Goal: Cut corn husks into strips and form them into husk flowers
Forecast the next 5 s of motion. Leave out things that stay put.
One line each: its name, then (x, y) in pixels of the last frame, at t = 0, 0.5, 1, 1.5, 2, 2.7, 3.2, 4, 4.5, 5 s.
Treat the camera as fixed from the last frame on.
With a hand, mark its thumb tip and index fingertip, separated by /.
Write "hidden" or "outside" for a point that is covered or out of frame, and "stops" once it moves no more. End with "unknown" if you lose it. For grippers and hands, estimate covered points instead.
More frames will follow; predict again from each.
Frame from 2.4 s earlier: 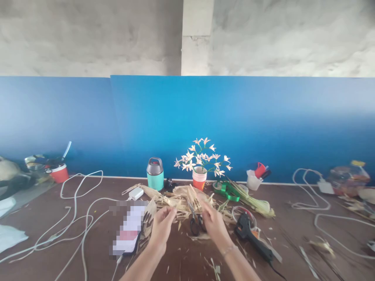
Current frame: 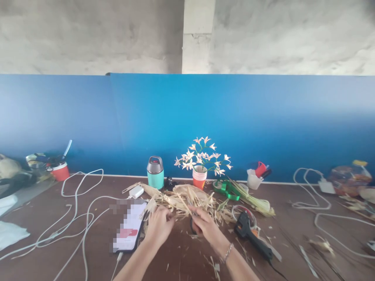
wooden stick: (190, 212) (186, 215) (186, 212) (187, 214) (186, 212) (186, 210) (197, 204) (195, 207) (185, 215) (188, 212)
small corn husk petal: (172, 214) (180, 211) (178, 207) (174, 203) (178, 207) (177, 206) (174, 211) hidden hidden hidden
left hand: (173, 217)/(173, 222) (182, 214)/(185, 215) (179, 212)/(178, 221) (179, 209)/(181, 215) (178, 212)/(176, 220) (179, 211)/(180, 220) (175, 213)/(175, 222) (167, 223)/(166, 225) (178, 212)/(178, 214) (181, 211)/(182, 217)
right hand: (191, 216)/(186, 209) (189, 222)/(181, 211) (184, 219)/(177, 211) (192, 217)/(187, 203) (192, 228)/(179, 207) (186, 220)/(180, 209) (205, 217)/(193, 199) (202, 218)/(192, 202) (186, 219)/(181, 208) (190, 218)/(183, 206)

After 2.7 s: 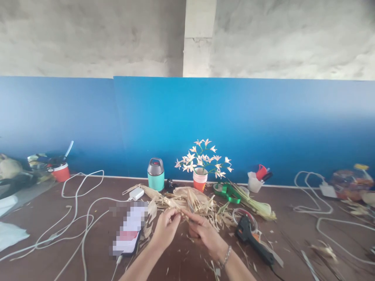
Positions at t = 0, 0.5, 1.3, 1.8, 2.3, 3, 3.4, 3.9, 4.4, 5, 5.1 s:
wooden stick: (186, 213) (198, 206) (195, 209) (185, 218) (189, 215) (185, 215) (192, 209) (185, 214) (193, 227) (202, 245) (202, 245)
small corn husk petal: hidden hidden hidden (177, 211) (180, 213) (177, 210) (174, 204) (177, 209) (167, 202) hidden hidden
left hand: (179, 214)/(180, 223) (176, 216)/(176, 225) (167, 226)/(166, 228) (179, 214)/(179, 216) (182, 213)/(182, 220) (180, 211)/(178, 221) (178, 208)/(178, 218) (181, 212)/(178, 221) (170, 207)/(171, 211) (174, 220)/(176, 226) (174, 218)/(174, 225)
right hand: (186, 222)/(180, 211) (206, 220)/(194, 201) (203, 221)/(192, 204) (187, 222)/(182, 210) (190, 221)/(183, 209) (192, 233)/(178, 209) (196, 213)/(192, 200) (191, 226)/(178, 208) (201, 230)/(194, 235) (212, 192)/(210, 196) (212, 189)/(210, 192)

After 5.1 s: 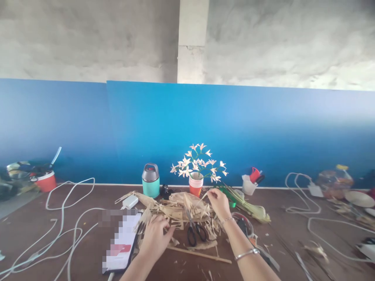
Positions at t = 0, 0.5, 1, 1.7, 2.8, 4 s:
thin corn husk strip: (205, 195) (203, 196) (200, 179) (195, 188) (187, 196) (181, 193)
left hand: (170, 226)/(170, 233) (173, 220)/(169, 234) (169, 216)/(170, 219) (185, 195)/(186, 194) (182, 201)/(184, 206) (188, 205)/(184, 209)
right hand: (209, 193)/(206, 196) (205, 195)/(206, 202) (205, 174)/(204, 176) (207, 183)/(206, 186) (191, 200)/(186, 205) (195, 195)/(189, 201)

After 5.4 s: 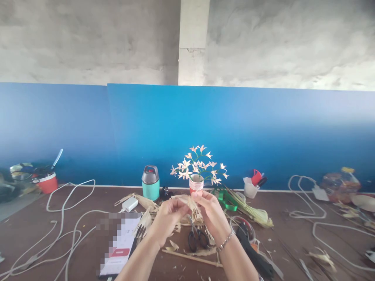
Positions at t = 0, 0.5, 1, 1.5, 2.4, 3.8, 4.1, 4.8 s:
left hand: (192, 204)/(191, 212) (183, 194)/(188, 205) (188, 206)/(187, 214) (185, 203)/(184, 204) (182, 201)/(185, 200) (179, 202)/(176, 208) (179, 205)/(181, 186) (186, 205)/(189, 207)
right hand: (193, 194)/(197, 202) (188, 195)/(187, 199) (186, 209)/(183, 218) (185, 202)/(187, 206) (189, 203)/(183, 204) (196, 200)/(194, 205) (197, 201)/(194, 203) (199, 201)/(195, 207)

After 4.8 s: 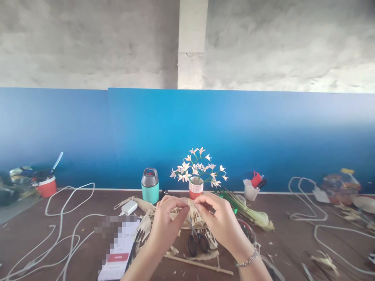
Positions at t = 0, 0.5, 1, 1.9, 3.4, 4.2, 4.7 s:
right hand: (199, 203)/(195, 210) (200, 202)/(196, 208) (201, 200)/(198, 205) (196, 198)/(193, 202) (192, 202)/(193, 208) (191, 197)/(194, 204) (188, 199)/(194, 207)

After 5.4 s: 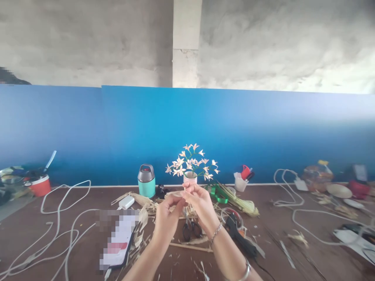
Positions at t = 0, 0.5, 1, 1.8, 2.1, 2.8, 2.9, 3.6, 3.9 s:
black hot glue gun: (238, 236) (235, 234) (232, 210) (194, 228) stops
thin corn husk strip: (183, 196) (180, 212) (176, 212) stops
left hand: (185, 200)/(188, 202) (182, 217)/(182, 219) (179, 216)/(178, 219) (181, 217)/(178, 222) stops
right hand: (180, 193)/(186, 198) (244, 244)/(241, 232) (236, 219)/(233, 208) (189, 231)/(191, 230) (188, 229)/(188, 234) stops

